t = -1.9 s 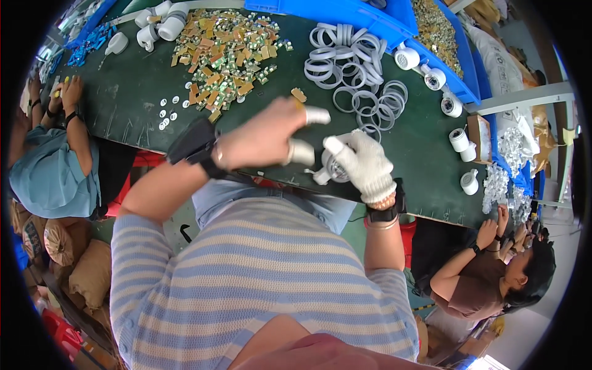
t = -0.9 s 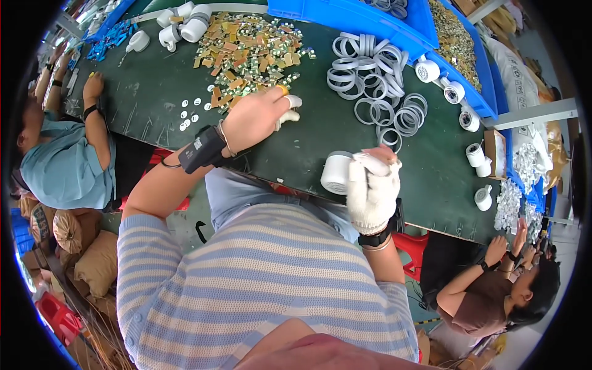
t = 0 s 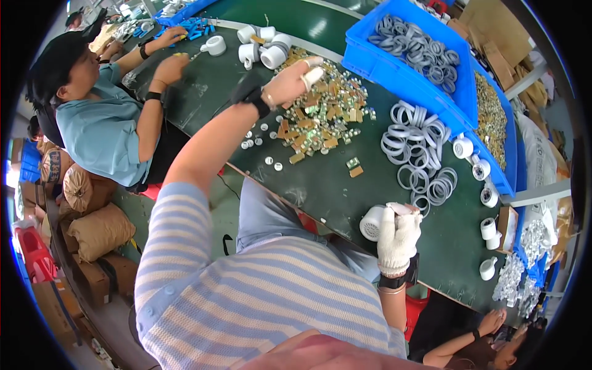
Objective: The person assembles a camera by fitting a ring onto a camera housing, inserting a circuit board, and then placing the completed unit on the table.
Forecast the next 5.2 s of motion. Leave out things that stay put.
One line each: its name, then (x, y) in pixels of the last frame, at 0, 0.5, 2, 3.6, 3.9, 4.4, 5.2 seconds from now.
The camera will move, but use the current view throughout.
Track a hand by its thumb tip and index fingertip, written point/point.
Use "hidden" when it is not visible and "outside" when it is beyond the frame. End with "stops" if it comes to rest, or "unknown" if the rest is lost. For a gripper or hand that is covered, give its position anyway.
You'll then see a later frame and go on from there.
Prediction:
white camera housing with gray rim: (374, 224) (372, 220) (367, 217) (397, 228) (399, 230) (399, 232) (391, 227)
small green and tan circuit board: hidden hidden hidden (334, 194) (347, 203) (369, 217) (370, 226)
left hand: (319, 74)/(321, 63) (285, 36)/(283, 33) (279, 84)/(283, 78) (325, 187)/(336, 174) (328, 203)/(340, 191) (357, 225)/(362, 210) (353, 232)/(360, 221)
right hand: (390, 213)/(390, 208) (394, 212)/(393, 210) (387, 210)/(388, 207) (397, 231)/(400, 229) (394, 230)/(398, 225) (378, 230)/(379, 231) (375, 235)/(379, 233)

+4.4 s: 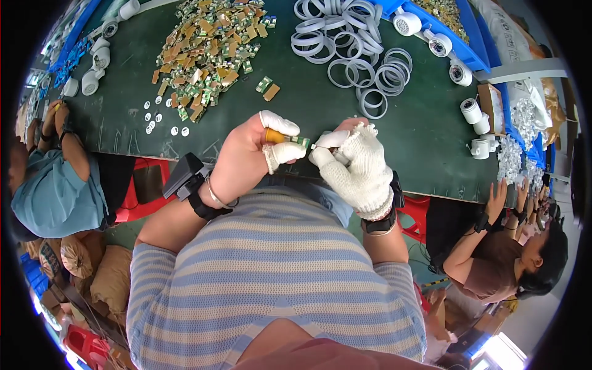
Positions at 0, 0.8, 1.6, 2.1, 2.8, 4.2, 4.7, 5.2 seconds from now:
white camera housing with gray rim: (337, 154) (320, 149) (309, 147) (303, 146) (90, 86) (108, 60) stops
white camera housing: (407, 24) (407, 24) (407, 24) (407, 24) (407, 24) (264, 120) (295, 142) (287, 118)
gray plastic ring: (373, 104) (373, 104) (373, 104) (373, 104) (373, 104) (371, 105) (334, 144) (324, 154)
small green and tan circuit board: (300, 142) (300, 154) (297, 159) (291, 157) hidden (122, 35) stops
left hand: (294, 156)/(293, 135) (293, 166)/(297, 149) (292, 167)/(294, 155) (283, 161)/(286, 152) (110, 99)/(103, 85) (254, 127)/(264, 92) (289, 173)/(309, 142) (258, 126)/(278, 93)
right hand: (322, 152)/(323, 154) (321, 161)/(323, 156) (306, 166)/(310, 157) (301, 165)/(303, 157) (384, 89)/(380, 85) (366, 122)/(376, 114) (369, 147)/(345, 134) (344, 175)/(338, 160)

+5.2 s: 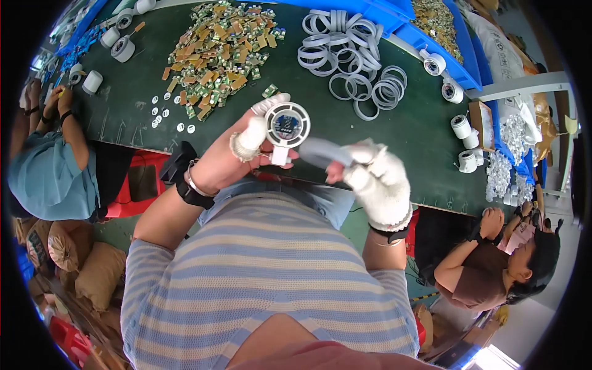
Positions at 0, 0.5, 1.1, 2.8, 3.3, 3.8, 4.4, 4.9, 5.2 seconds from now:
white camera housing: (287, 125) (295, 138) (305, 155) (315, 177) (314, 177) (314, 175) (309, 161) (304, 149) (225, 101)
gray plastic ring: (326, 154) (301, 158) (308, 161) hidden hidden hidden hidden hidden hidden
small green and tan circuit board: (270, 91) (270, 91) (270, 91) (301, 154) (303, 160) (303, 161) (295, 160) (289, 160) hidden
left hand: (266, 125)/(284, 98) (291, 187)/(288, 107) (302, 188)/(313, 133) (297, 165)/(304, 147) (297, 170)/(299, 155) (298, 168)/(299, 157) (292, 169)/(293, 160) (283, 164)/(287, 155) (285, 163)/(288, 153)
right hand: (342, 174)/(337, 161) (320, 174)/(317, 154) (303, 167)/(316, 131) (316, 163)/(317, 158) (315, 169)/(317, 164) (313, 170)/(316, 162) (304, 173)/(307, 166) (300, 166)/(303, 158) (299, 168)/(299, 153)

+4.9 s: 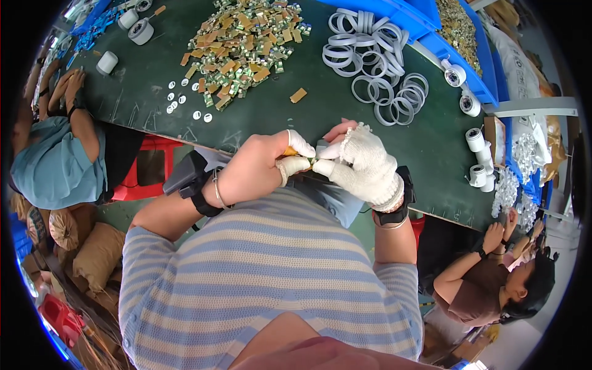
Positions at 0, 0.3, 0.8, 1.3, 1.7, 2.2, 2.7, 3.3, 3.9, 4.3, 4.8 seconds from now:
white camera housing: (326, 151) (246, 92) (150, 35) (155, 20) stops
white camera housing: (454, 75) (454, 75) (454, 75) (454, 75) (445, 66) (325, 158) (302, 142) (308, 121) (316, 138) (316, 139) (312, 172)
gray plastic ring: (364, 89) (364, 89) (364, 89) (364, 89) (364, 89) (364, 89) (353, 109) (326, 146) (318, 157) (319, 158) hidden
left hand: (303, 164)/(307, 154) (305, 163)/(309, 153) (172, 64)/(152, 30) (253, 117)/(248, 89) (255, 114)/(254, 91) (319, 185)/(337, 124) (286, 162)/(322, 124) (294, 138)/(304, 92) (310, 184)/(309, 103) (311, 185)/(312, 107) (320, 195)/(341, 150)
right hand: (319, 167)/(323, 159) (318, 169)/(321, 155) (439, 97)/(430, 97) (435, 78)/(456, 79) (439, 65)/(452, 67) (323, 174)/(330, 133) (354, 138)/(350, 126) (343, 168)/(341, 149) (339, 171)/(337, 150) (338, 169)/(338, 148) (306, 177)/(324, 141)

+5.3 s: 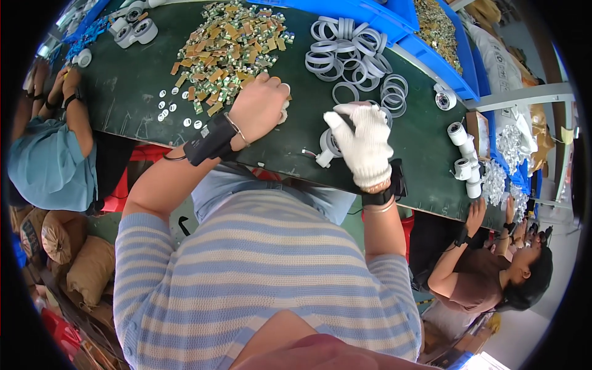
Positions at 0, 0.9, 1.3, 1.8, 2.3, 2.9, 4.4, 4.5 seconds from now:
white camera housing: (332, 144) (317, 172) (314, 163) (325, 160) (310, 151) (303, 150) (128, 47) (128, 47)
white camera housing: (446, 100) (446, 100) (446, 100) (446, 100) (446, 100) (446, 100) (288, 158) (285, 154)
small green and tan circuit board: (288, 116) (298, 151) (299, 155) (300, 163) (300, 157) hidden hidden hidden
left hand: (279, 109)/(279, 96) (291, 156)/(298, 143) (291, 163)/(293, 150) (295, 165)/(300, 157) (293, 162)/(295, 151) (287, 164)/(290, 154) (299, 179)/(311, 123) (297, 177)/(307, 125)
right hand: (329, 121)/(340, 113) (315, 158)/(315, 153) (314, 162)/(317, 157) (311, 173)/(313, 165) (308, 166)/(312, 156) (299, 167)/(303, 160) (325, 147)/(331, 118) (334, 132)/(339, 109)

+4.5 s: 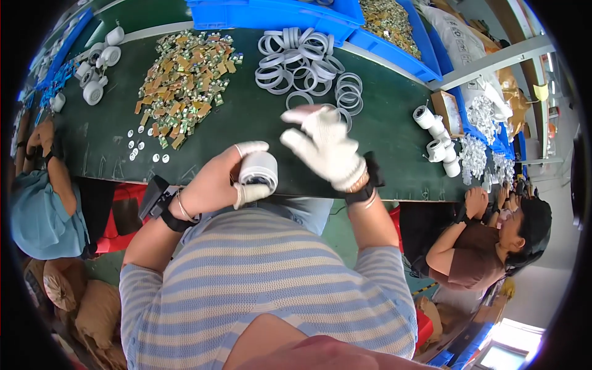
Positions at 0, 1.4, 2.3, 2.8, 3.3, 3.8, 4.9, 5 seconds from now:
white camera housing: (258, 172) (253, 156) (261, 175) (295, 143) (273, 167) (277, 188) (265, 180) (223, 157)
gray plastic ring: (299, 102) (260, 172) hidden hidden hidden hidden hidden hidden
small green and tan circuit board: hidden hidden hidden hidden (250, 156) (260, 177) (252, 170) hidden
left hand: (263, 194)/(264, 142) (257, 198)/(248, 128) (262, 203)/(256, 151) (155, 151)/(157, 139) (244, 162)/(248, 146) (255, 185)/(259, 169) (243, 177)/(238, 163) (194, 151)/(189, 138)
right hand: (292, 143)/(292, 120) (281, 178)/(274, 159) (255, 165)/(261, 150) (292, 147)/(296, 136) (281, 163)/(285, 158) (273, 180)/(274, 174) (266, 178)/(266, 160) (270, 176)/(271, 150)

